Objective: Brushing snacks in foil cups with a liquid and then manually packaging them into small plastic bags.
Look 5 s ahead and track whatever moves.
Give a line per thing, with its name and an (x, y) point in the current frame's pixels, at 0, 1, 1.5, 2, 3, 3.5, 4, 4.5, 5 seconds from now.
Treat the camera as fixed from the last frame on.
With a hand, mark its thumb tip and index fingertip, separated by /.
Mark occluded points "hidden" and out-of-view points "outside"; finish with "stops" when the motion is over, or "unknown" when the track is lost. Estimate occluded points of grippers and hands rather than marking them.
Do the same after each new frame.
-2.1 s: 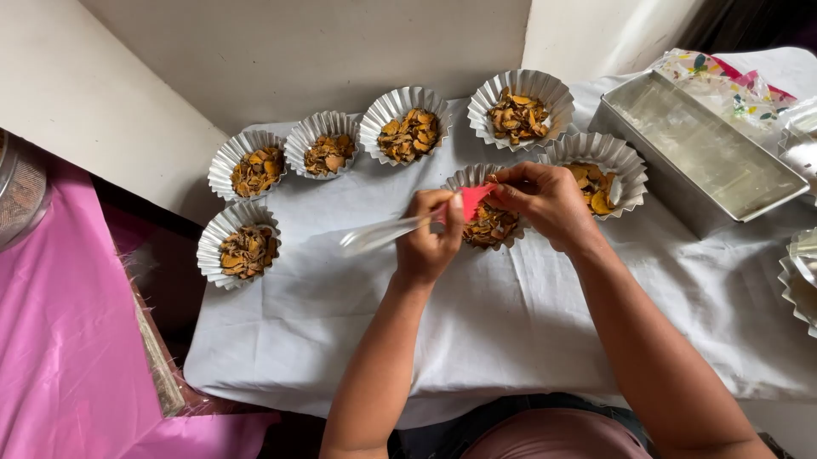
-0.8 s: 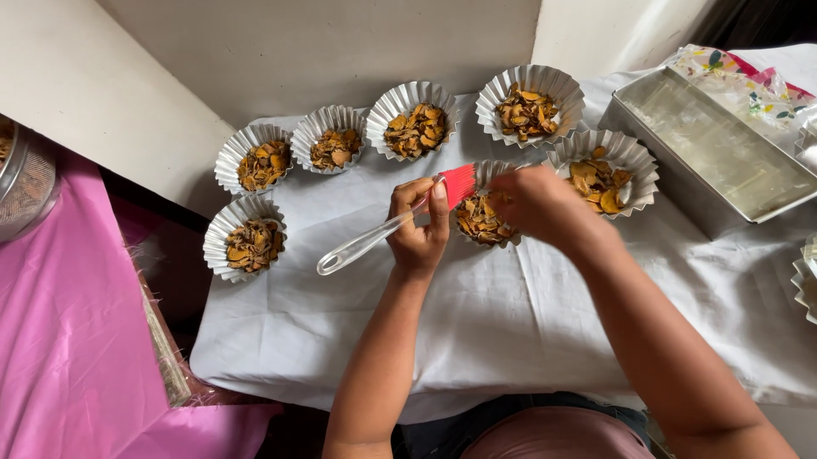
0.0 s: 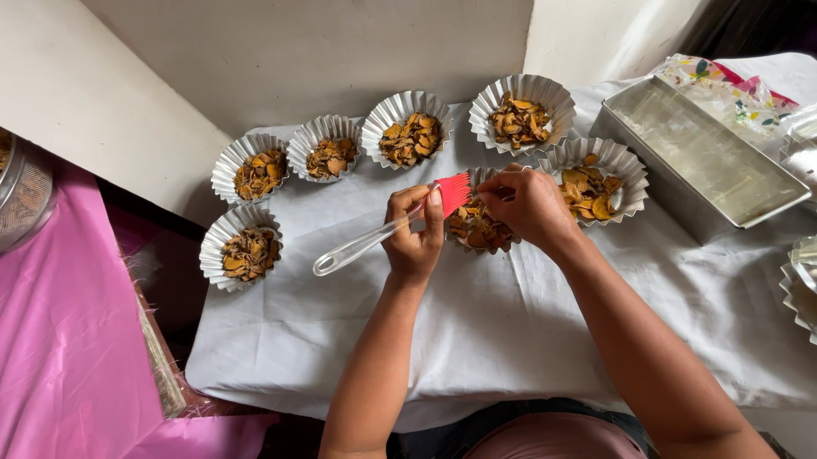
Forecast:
red silicone brush with clear handle: (396, 224) (395, 207) (388, 208) (391, 208) (400, 207) (401, 202) (400, 203) (393, 218) (418, 211)
brown snack chip: (477, 194) (556, 158) hidden hidden hidden hidden hidden hidden hidden
brown snack chip: hidden hidden hidden hidden hidden hidden hidden (487, 203) (495, 179)
left hand: (434, 192)/(428, 191) (432, 188)/(427, 190) (425, 185)/(421, 188) (428, 185)/(424, 189) (437, 193)/(433, 197) (442, 192)/(437, 194) (439, 187)/(435, 192) (437, 194)/(434, 198) (459, 195)/(453, 198)
right hand: (484, 201)/(481, 191) (576, 156)/(568, 148) (490, 207)/(487, 194) (477, 230)/(484, 232) (474, 202)/(478, 198) (591, 182)/(613, 197) (487, 236)/(497, 234) (491, 206)/(490, 197) (499, 189)/(501, 185)

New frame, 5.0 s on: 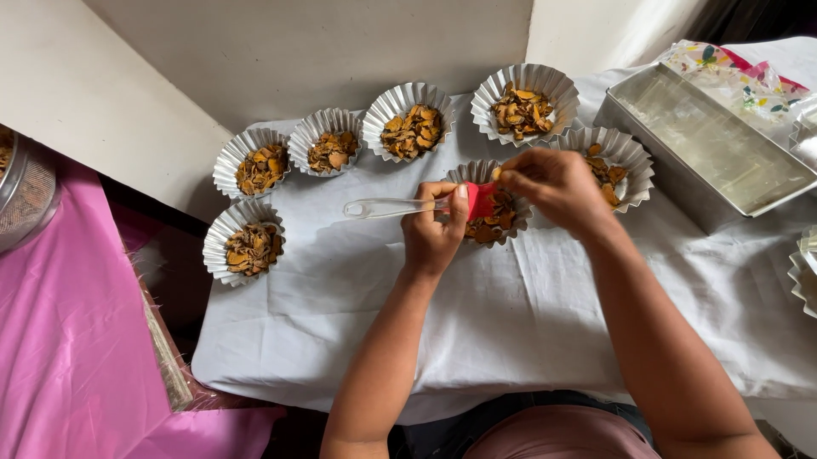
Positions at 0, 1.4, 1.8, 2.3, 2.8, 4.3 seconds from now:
red silicone brush with clear handle: (419, 205) (426, 211) (410, 214) (401, 205) stops
left hand: (460, 188)/(454, 191) (473, 193)/(468, 196) (451, 187)/(446, 185) (439, 183)/(433, 178) (439, 179)/(433, 179) (442, 180)/(439, 185)
right hand: (501, 182)/(502, 178) (490, 180)/(492, 182) (486, 194)/(488, 189) (557, 181)/(587, 190) (479, 210)/(495, 213) (497, 206)/(501, 205)

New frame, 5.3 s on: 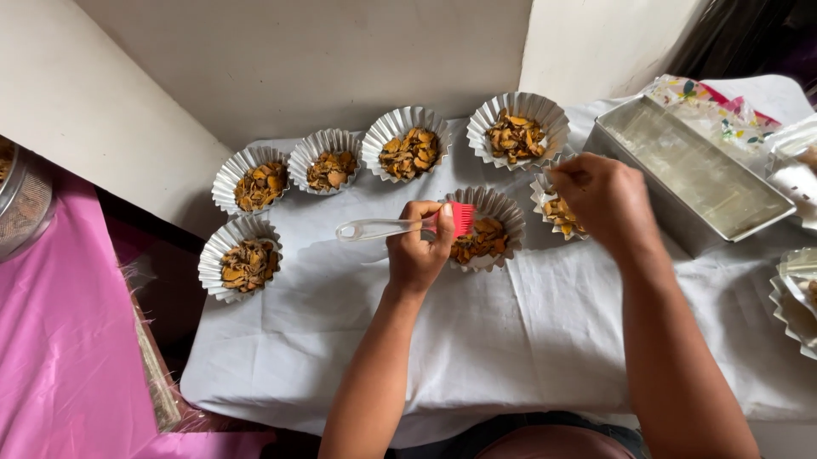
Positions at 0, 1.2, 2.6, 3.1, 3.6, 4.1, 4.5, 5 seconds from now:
red silicone brush with clear handle: (406, 226) (412, 233) (399, 233) (396, 234) (408, 240) (431, 236) (415, 231) (404, 228)
brown snack chip: hidden hidden hidden (475, 203) (488, 200) (499, 196) (498, 199) hidden
left hand: (447, 207)/(443, 212) (450, 210)/(446, 213) (438, 204)/(432, 207) (435, 205)/(430, 207) (449, 211)/(444, 212) (470, 218)/(462, 219) (450, 212)/(444, 213) (442, 209)/(436, 207)
right hand: (552, 182)/(556, 173) (475, 208)/(476, 213) (480, 240)/(486, 235) (484, 218)/(477, 212) (502, 209)/(491, 203) (499, 207)/(490, 203) (507, 198)/(495, 195) (588, 185)/(577, 183)

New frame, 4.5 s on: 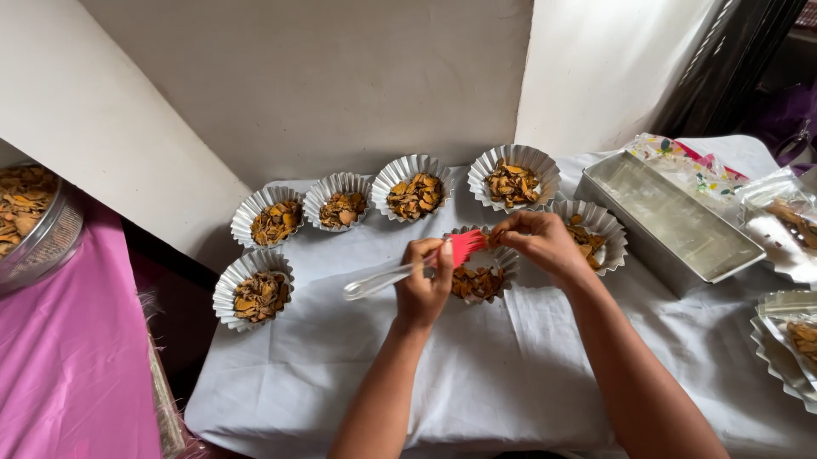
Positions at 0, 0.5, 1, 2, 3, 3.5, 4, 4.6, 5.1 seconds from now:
red silicone brush with clear handle: (417, 265) (408, 262) (388, 258) (405, 263) (398, 264) (414, 266) (410, 255) (406, 252) (396, 253)
brown snack chip: hidden hidden hidden hidden (466, 252) (478, 242) (492, 233) hidden hidden
left hand: (450, 249)/(444, 250) (442, 246)/(436, 244) (421, 233)/(418, 235) (437, 239)/(433, 233) (434, 240)/(430, 236) (452, 249)/(449, 248) (440, 238)/(439, 239) (437, 236)/(434, 237) (427, 233)/(425, 235)
right hand: (501, 237)/(490, 234) (575, 228)/(566, 225) (471, 260)/(477, 267) (533, 235)/(528, 225) (473, 256)/(469, 251) (480, 241)/(475, 234) (488, 233)/(485, 230) (497, 242)/(497, 234) (471, 271)/(476, 264)

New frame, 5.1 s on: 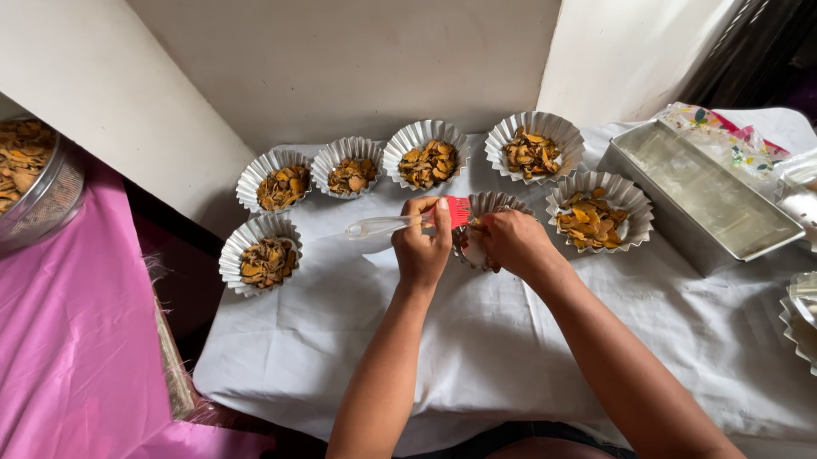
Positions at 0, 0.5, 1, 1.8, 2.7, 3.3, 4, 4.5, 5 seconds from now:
red silicone brush with clear handle: (408, 221) (414, 230) (417, 229) (408, 227) (413, 235) (417, 235) (409, 233) (408, 233) (421, 233)
left hand: (441, 201)/(439, 203) (452, 208)/(449, 209) (450, 205)/(448, 206) (445, 204)/(441, 204) (452, 209)/(448, 205) (455, 210)/(452, 209) (445, 204)/(441, 202) (444, 204)/(441, 204) (462, 213)/(459, 213)
right hand: (483, 243)/(488, 237) (490, 232)/(488, 216) (493, 232)/(491, 215) (514, 224)/(508, 210) (502, 209)/(498, 202) (515, 203)/(507, 196) (489, 240)/(489, 235) (480, 240)/(488, 241) (500, 215)/(502, 214)

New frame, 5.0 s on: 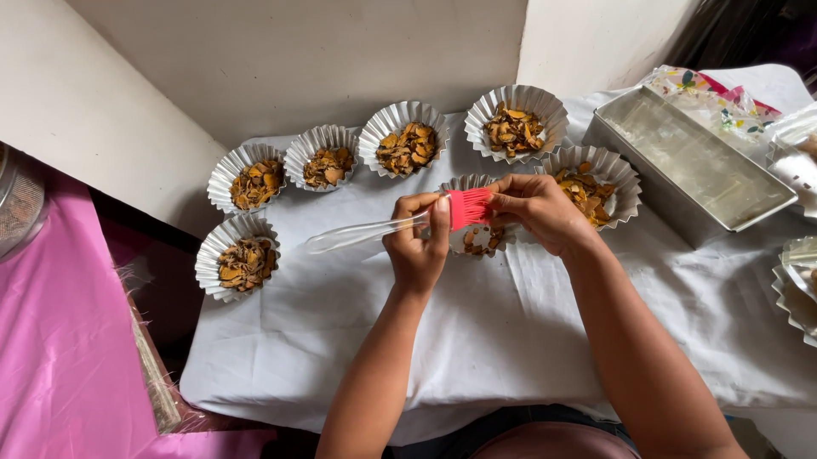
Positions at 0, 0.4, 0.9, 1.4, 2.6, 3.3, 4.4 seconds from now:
red silicone brush with clear handle: (400, 224) (415, 218) (464, 219) (430, 208) (393, 208) (373, 209) (424, 206)
left hand: (441, 200)/(438, 200) (445, 198)/(441, 198) (493, 220)/(487, 219) (476, 209)/(468, 208) (428, 186)/(421, 185) (414, 187)/(410, 187) (458, 199)/(454, 199)
right hand: (484, 198)/(485, 197) (489, 193)/(491, 193) (554, 177)/(557, 170) (519, 188)/(519, 180) (464, 224)/(468, 221) (466, 191)/(464, 184) (529, 181)/(529, 171)

